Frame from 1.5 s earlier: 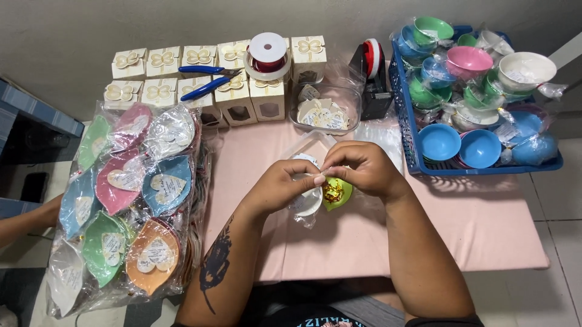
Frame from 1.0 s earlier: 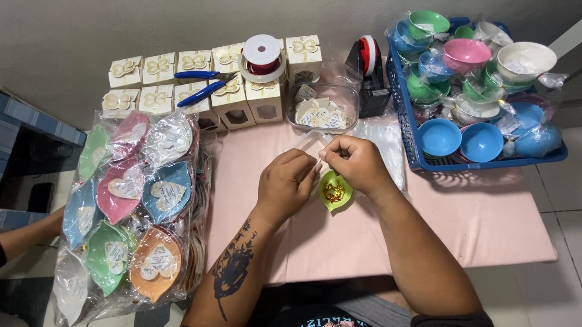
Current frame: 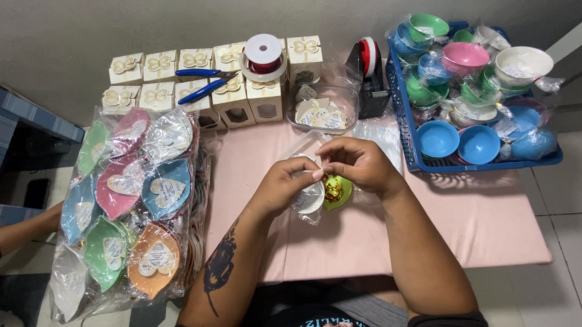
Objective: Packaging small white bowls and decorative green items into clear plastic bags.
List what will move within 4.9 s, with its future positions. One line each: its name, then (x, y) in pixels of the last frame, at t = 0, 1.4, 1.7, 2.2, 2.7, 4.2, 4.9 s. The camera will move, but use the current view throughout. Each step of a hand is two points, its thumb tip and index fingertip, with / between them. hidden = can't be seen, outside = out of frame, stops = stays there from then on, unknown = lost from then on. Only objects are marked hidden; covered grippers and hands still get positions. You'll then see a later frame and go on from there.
white bowl in clear plastic bag: (309, 196) (302, 201) (306, 175) (303, 181) (302, 175) (312, 177) (311, 184)
left hand: (323, 176)/(324, 180) (323, 181)/(323, 191) (317, 169)/(311, 154) (313, 167)/(313, 159) (314, 164)/(310, 155) (314, 166)/(316, 169) (322, 175)/(313, 179)
right hand: (324, 167)/(321, 154) (326, 177)/(321, 170) (325, 156)/(325, 153) (324, 162)/(318, 159) (320, 162)/(318, 161) (321, 158)/(319, 158) (318, 164)/(318, 164)

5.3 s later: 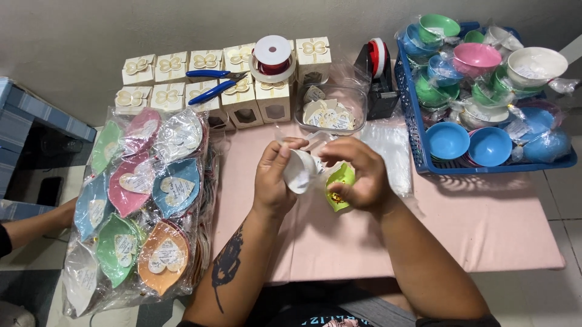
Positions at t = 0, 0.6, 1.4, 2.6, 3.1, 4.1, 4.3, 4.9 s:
white bowl in clear plastic bag: (298, 171) (299, 170) (321, 183) (316, 178) (322, 181) (330, 187) (332, 188) (314, 188)
gold twist tie: hidden hidden hidden hidden (345, 169) hidden hidden (330, 168)
left hand: (286, 146)/(295, 148) (289, 145)/(298, 150) (325, 165)/(327, 166) (311, 153)/(313, 158) (320, 158)/(322, 163) (337, 175)/(338, 176) (336, 175)/(338, 178) (319, 163)/(320, 171)
right hand: (327, 191)/(322, 149) (306, 190)/(304, 146) (333, 145)/(331, 153) (346, 180)/(346, 181) (348, 172)/(353, 173) (341, 172)/(339, 171) (343, 172)/(340, 170) (329, 169)/(330, 162)

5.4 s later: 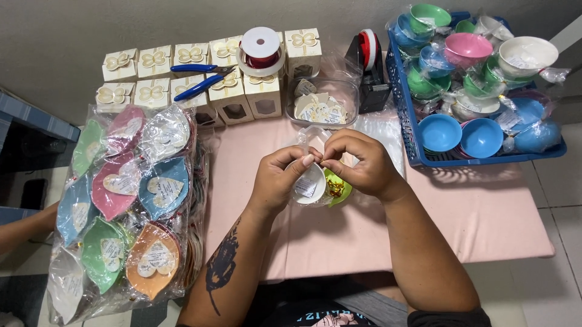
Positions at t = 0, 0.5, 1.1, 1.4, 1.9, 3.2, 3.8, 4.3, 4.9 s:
white bowl in clear plastic bag: (309, 184) (314, 183) (312, 185) (314, 180) (311, 180) (316, 190) (315, 185) (316, 174) (316, 174)
gold twist tie: (319, 163) (321, 160) (321, 162) (320, 156) (328, 149) (325, 167) (323, 164) (319, 155) (320, 151)
left hand: (313, 158)/(311, 165) (314, 162)/(315, 166) (316, 162)/(316, 167) (314, 158)/(316, 160) (312, 154)/(316, 158) (323, 170)/(323, 166) (320, 167)/(321, 162) (315, 159)/(314, 156) (315, 155)/(314, 149)
right hand: (322, 160)/(323, 158) (324, 159)/(324, 154) (323, 162)/(327, 161) (321, 158)/(323, 149) (334, 149)/(333, 135) (327, 170)/(323, 153) (326, 165)/(324, 156) (324, 155)/(323, 146) (324, 154)/(322, 145)

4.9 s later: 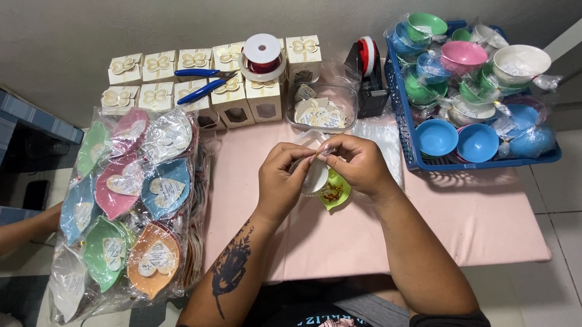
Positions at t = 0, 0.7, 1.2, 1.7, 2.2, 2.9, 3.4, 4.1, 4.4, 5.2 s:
white bowl in clear plastic bag: (314, 175) (311, 171) (309, 177) (312, 181) (312, 187) (306, 181) (308, 178) (309, 180) (310, 182) (309, 173)
left hand: (313, 157)/(312, 151) (311, 154)/(310, 148) (313, 157)/(311, 152) (316, 161)/(315, 155) (316, 165)/(316, 163) (310, 158)/(307, 160) (307, 154)/(306, 151) (311, 154)/(307, 155) stops
right hand: (322, 156)/(320, 147) (320, 155)/(320, 148) (321, 152)/(321, 148) (320, 154)/(318, 150) (316, 153)/(313, 150) (317, 154)/(316, 153) (317, 149)/(315, 146) (319, 150)/(316, 151) (318, 153)/(313, 152) (312, 158)/(308, 151)

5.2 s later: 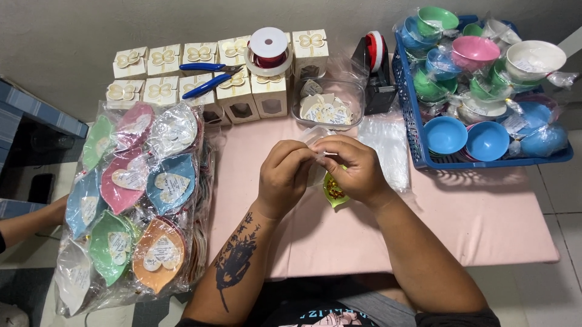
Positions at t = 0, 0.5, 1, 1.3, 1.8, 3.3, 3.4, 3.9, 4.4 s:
white bowl in clear plastic bag: (315, 171) (315, 166) (319, 167) (318, 169) (322, 174) (321, 140) (327, 129) (499, 117) (536, 58)
left hand: (315, 152)/(315, 156) (313, 146)/(313, 150) (319, 149)/(316, 142) (319, 151)/(319, 148) (321, 154)/(322, 152) (298, 167)/(292, 132) (302, 166)/(296, 134) (305, 158)/(312, 145) (310, 154)/(315, 145)
right hand: (318, 156)/(315, 148) (322, 150)/(323, 146) (330, 148)/(334, 150) (331, 146)/(334, 149) (338, 143)/(339, 142) (349, 136)/(348, 133) (352, 135)/(355, 129) (518, 144)/(525, 145) (564, 82)/(573, 80)

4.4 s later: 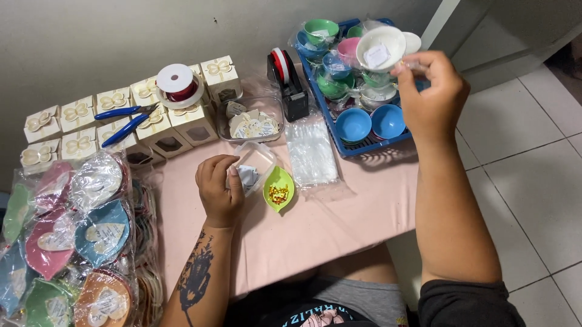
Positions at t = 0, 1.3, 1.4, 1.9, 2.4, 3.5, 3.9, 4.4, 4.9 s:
white bowl in clear plastic bag: (380, 49) (353, 36) stops
empty clear plastic bag: hidden (305, 155) (306, 156) (304, 151) (306, 148) (310, 188) (283, 180) (288, 184) (299, 187)
left hand: (232, 169)/(236, 159) (278, 191)/(273, 183) (276, 192)/(274, 184) (295, 201)/(302, 185) (298, 205)/(304, 183) (289, 197)/(285, 173) (253, 175)/(250, 171) (253, 178)/(256, 177) (272, 184)/(271, 179)
right hand: (402, 64)/(406, 61) (307, 188)/(307, 187) (318, 194)/(318, 192) (313, 186)/(313, 180) (318, 179)/(318, 180) (348, 170)/(347, 169) (313, 171)/(326, 160) (316, 177)/(326, 172) (324, 174)/(338, 165)

